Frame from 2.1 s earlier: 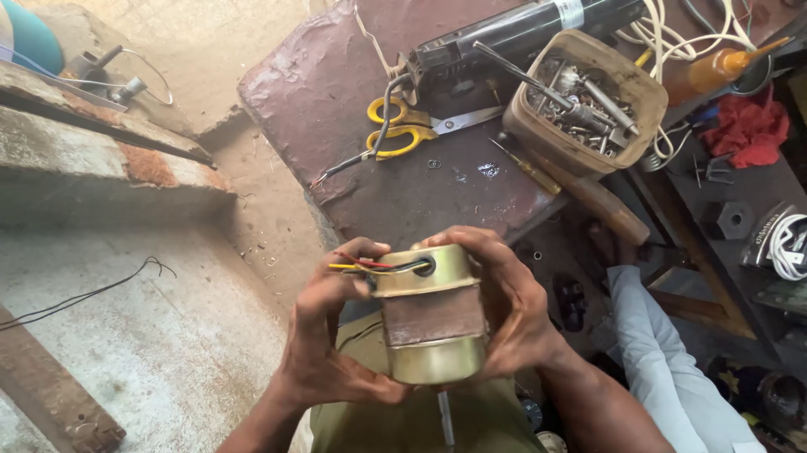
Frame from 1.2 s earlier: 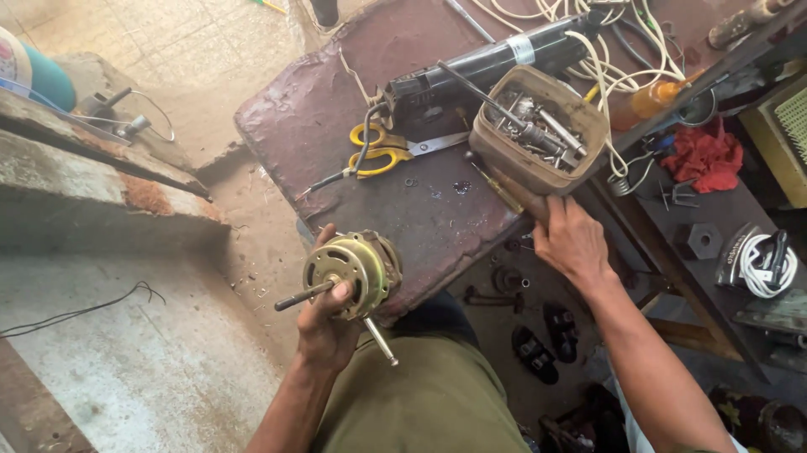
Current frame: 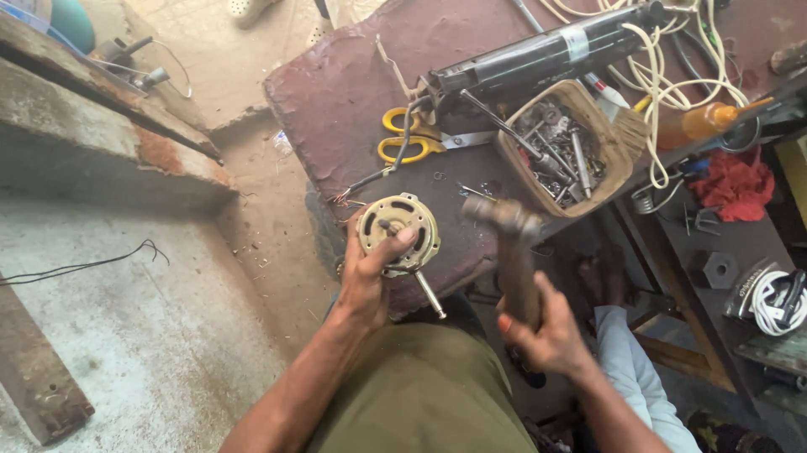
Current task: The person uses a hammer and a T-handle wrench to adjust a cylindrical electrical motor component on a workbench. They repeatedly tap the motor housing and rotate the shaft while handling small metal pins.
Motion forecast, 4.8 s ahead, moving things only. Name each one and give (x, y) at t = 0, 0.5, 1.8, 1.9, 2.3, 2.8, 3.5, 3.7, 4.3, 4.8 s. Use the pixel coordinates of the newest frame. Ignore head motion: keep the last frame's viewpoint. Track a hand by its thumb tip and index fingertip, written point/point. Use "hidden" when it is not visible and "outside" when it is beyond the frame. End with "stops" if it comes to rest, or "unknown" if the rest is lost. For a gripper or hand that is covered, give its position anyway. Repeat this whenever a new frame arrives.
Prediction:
brass-colored cylindrical electric motor: (397, 234) (395, 240) (393, 261) (382, 257) (406, 242) (412, 237) stops
ball-peen hammer with wooden handle: (516, 264) (491, 322) (506, 340) (507, 302) (480, 210) (499, 224) stops
left hand: (406, 235)/(386, 204) (414, 257)/(382, 204) (417, 294)/(392, 254) (413, 288)/(382, 241) (420, 277)/(412, 209) (405, 261)/(419, 201) (429, 268)/(423, 202) (430, 268)/(423, 201) (412, 271)/(422, 200) (426, 273)/(422, 198)
right hand: (503, 322)/(509, 291) (486, 362)/(483, 330) (499, 375)/(488, 338) (501, 347)/(500, 308) (487, 247)/(508, 221) (443, 306)/(451, 301) (444, 307)/(448, 307) (454, 303)/(441, 323) (450, 304)/(444, 317) (458, 298)/(453, 312)

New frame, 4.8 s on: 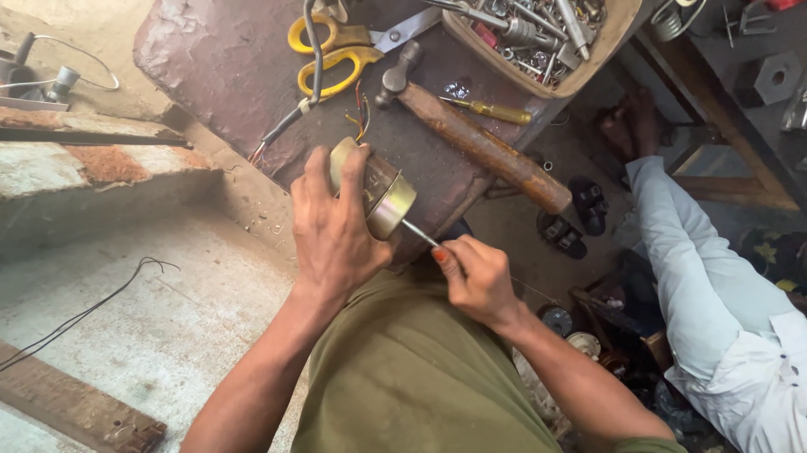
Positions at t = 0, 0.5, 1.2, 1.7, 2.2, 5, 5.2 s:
brass-colored cylindrical electric motor: (377, 186) (377, 186) (373, 183) (362, 197) (388, 209) hidden (367, 229)
left hand: (402, 224)/(362, 144) (399, 223)/(360, 145) (398, 222)/(358, 141) (386, 233)/(346, 147) (396, 262)/(346, 170) unknown
right hand: (446, 240)/(447, 252) (444, 238)/(444, 268) (444, 242)/(443, 272) (459, 238)/(455, 204) (403, 263)/(404, 152) outside outside

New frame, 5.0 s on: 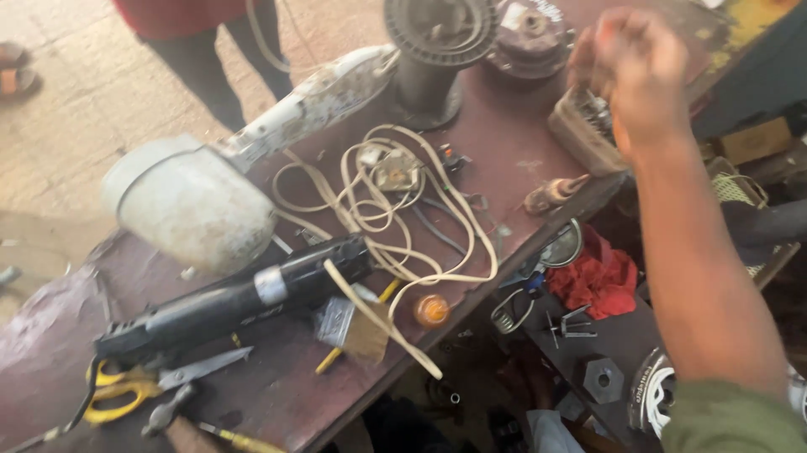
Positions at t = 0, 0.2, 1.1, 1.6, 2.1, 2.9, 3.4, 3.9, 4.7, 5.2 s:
brass-colored cylindrical electric motor: hidden outside outside outside (137, 442) outside stops
small silver bolt: hidden hidden hidden (311, 200) (376, 225) outside outside outside outside outside
right hand: (606, 30)/(601, 30) (451, 208)/(446, 192) (321, 196)/(313, 199) (332, 208)/(321, 208) (384, 216)/(383, 203) outside outside outside outside outside

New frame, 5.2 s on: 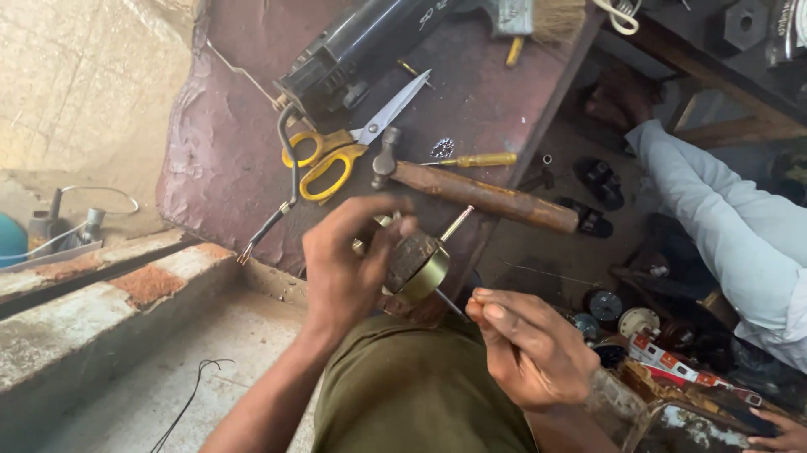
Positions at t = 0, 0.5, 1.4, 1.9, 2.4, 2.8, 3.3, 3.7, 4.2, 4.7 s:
brass-colored cylindrical electric motor: (406, 258) (405, 258) (409, 259) (408, 259) (413, 250) (412, 247) (414, 248) (418, 247) stops
small silver bolt: (485, 311) (522, 347) (485, 287) (470, 263) (442, 244) (440, 246) stops
left hand: (407, 229)/(392, 202) (409, 211)/(392, 200) (407, 214)/(398, 203) (418, 230)/(404, 213) (448, 294)/(409, 214) (439, 286)/(407, 214) stops
right hand: (477, 309)/(491, 305) (485, 316)/(497, 311) (477, 284)/(483, 271) (475, 271)/(476, 258) (446, 256)/(447, 245) (448, 259)/(443, 247) (447, 257)/(452, 252) (448, 254)/(448, 249) (451, 263)/(451, 255) (447, 257)/(449, 253)

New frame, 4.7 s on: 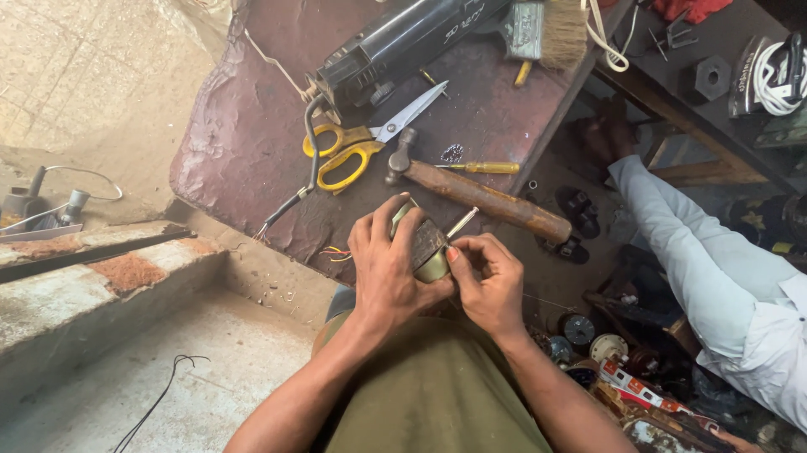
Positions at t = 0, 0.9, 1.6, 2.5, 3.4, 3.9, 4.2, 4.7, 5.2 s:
brass-colored cylindrical electric motor: (422, 243) (423, 241) (428, 244) (418, 239) (439, 235) (426, 255) (422, 250) (428, 250) (430, 247)
left hand: (444, 277)/(420, 210) (448, 277)/(421, 210) (447, 276)/(426, 210) (442, 278)/(421, 210) (443, 248)/(443, 207) (436, 290)/(412, 224) (447, 283)/(424, 215) (444, 285)/(423, 218) (447, 273)/(415, 215)
right hand: (452, 250)/(453, 247) (453, 254)/(451, 248) (464, 262)/(454, 231) (474, 278)/(457, 224) (476, 232)/(473, 211) (479, 275)/(470, 262) (471, 271)/(450, 251) (473, 274)/(457, 257) (537, 83)/(522, 65)

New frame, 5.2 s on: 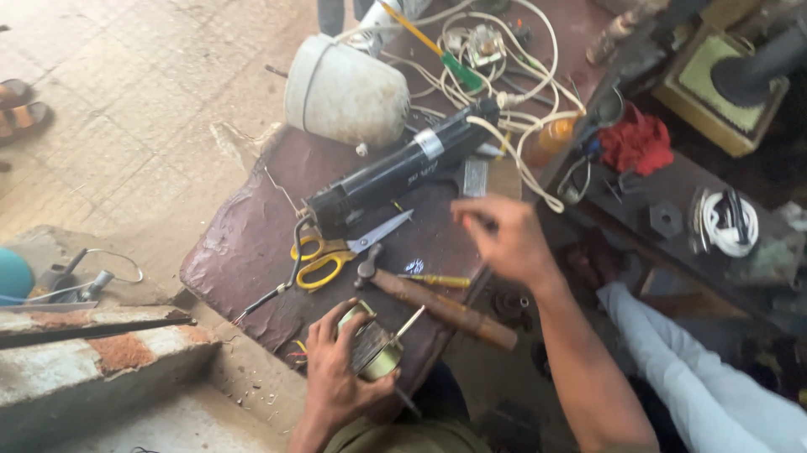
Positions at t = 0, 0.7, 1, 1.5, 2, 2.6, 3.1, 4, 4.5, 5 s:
brass-colored cylindrical electric motor: (369, 345) (371, 353) (376, 366) (382, 368) (361, 395) (361, 395) (361, 395) (322, 405) outside outside
small silver bolt: hidden hidden hidden hidden hidden (406, 370) (376, 395) (337, 413) (319, 396) (336, 416)
left hand: (391, 374)/(366, 315) (403, 380)/(376, 322) (407, 384)/(379, 326) (409, 385)/(380, 324) (441, 348)/(402, 307) (399, 376)/(398, 370) (368, 376)/(364, 381) (319, 412)/(328, 390) (317, 405)/(315, 379) (340, 433)/(335, 407)
right hand: (466, 220)/(454, 206) (434, 106)/(431, 91) (429, 99)/(425, 97) (438, 95)/(437, 93) (476, 234)/(464, 242) (420, 383)/(411, 376) (389, 405)/(386, 394) (384, 393)/(321, 337) outside/(362, 392) outside/(365, 402)

